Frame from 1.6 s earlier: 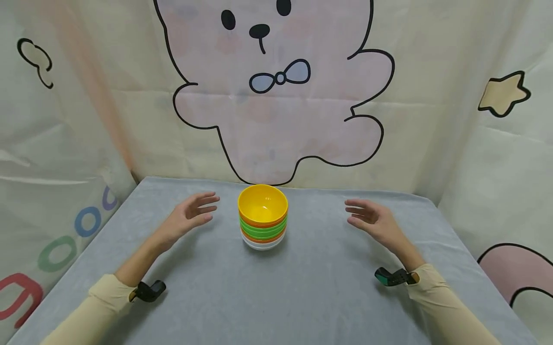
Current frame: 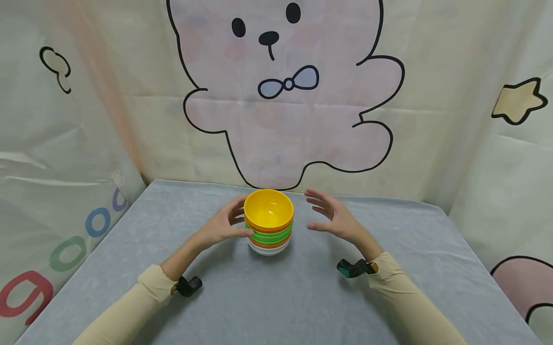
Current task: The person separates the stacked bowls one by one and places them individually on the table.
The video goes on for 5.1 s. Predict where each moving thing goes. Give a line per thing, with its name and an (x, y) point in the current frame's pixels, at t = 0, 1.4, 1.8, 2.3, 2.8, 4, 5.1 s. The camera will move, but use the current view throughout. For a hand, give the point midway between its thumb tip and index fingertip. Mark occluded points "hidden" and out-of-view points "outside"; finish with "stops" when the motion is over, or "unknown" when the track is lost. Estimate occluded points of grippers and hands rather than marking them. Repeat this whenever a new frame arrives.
yellow bowl: (269, 210) (269, 209) (268, 209) (269, 209) (270, 204) (304, 181) (308, 196)
right hand: (310, 207) (275, 207) (275, 207) (275, 207) (277, 202) (313, 181) (315, 194)

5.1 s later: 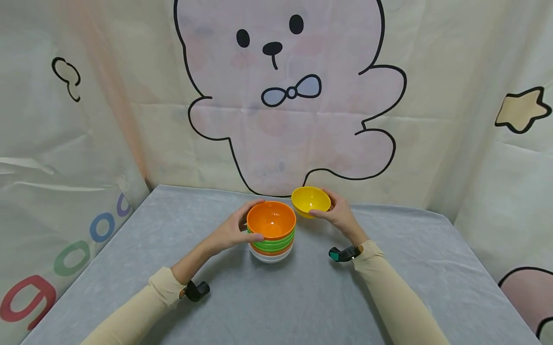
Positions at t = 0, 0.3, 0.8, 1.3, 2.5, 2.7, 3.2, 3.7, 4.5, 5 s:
right hand: (318, 200) (317, 202) (318, 204) (324, 206) (337, 204) (333, 205) (323, 208) (309, 210) (281, 216) (278, 218)

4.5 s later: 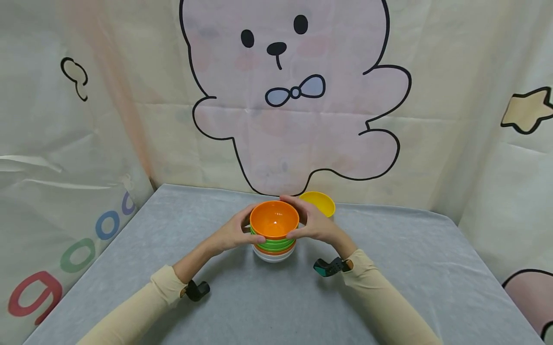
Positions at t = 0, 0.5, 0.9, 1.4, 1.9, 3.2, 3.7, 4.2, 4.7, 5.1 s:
orange bowl: (274, 219) (274, 219) (274, 220) (282, 210) (318, 198) (362, 208) stops
right hand: (284, 216) (282, 217) (282, 217) (289, 207) (324, 197) (371, 206) (365, 206) (365, 209) (368, 210) (378, 211)

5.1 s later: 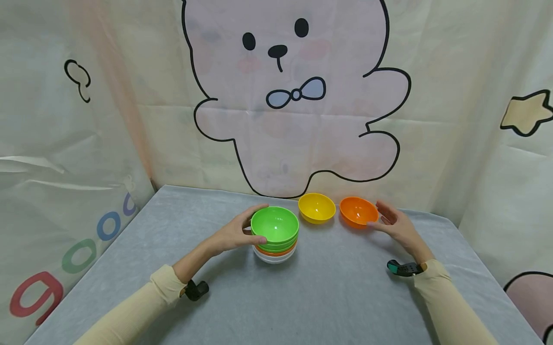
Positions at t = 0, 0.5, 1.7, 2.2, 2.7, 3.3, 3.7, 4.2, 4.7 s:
right hand: (378, 212) (381, 208) (337, 214) (316, 217) (299, 219) (289, 221) (285, 223) (282, 224) (280, 224)

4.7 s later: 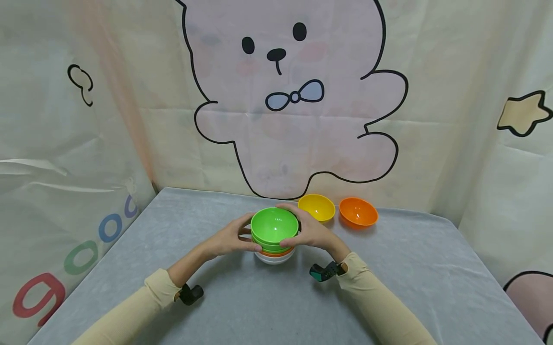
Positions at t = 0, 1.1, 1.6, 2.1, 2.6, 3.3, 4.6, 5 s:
green bowl: (275, 226) (279, 218) (299, 206) (323, 210) (335, 218) (358, 225) (410, 223) (408, 224)
right hand: (280, 225) (285, 216) (304, 206) (329, 209) (342, 217) (366, 225) (418, 224) (416, 224)

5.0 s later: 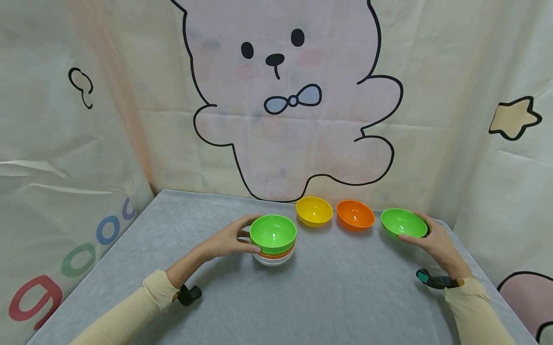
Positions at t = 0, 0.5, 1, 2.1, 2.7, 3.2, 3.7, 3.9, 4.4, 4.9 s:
right hand: (412, 225) (410, 223) (408, 225) (422, 218) (404, 216) (379, 217) (356, 213) (348, 213) (331, 216) (314, 219)

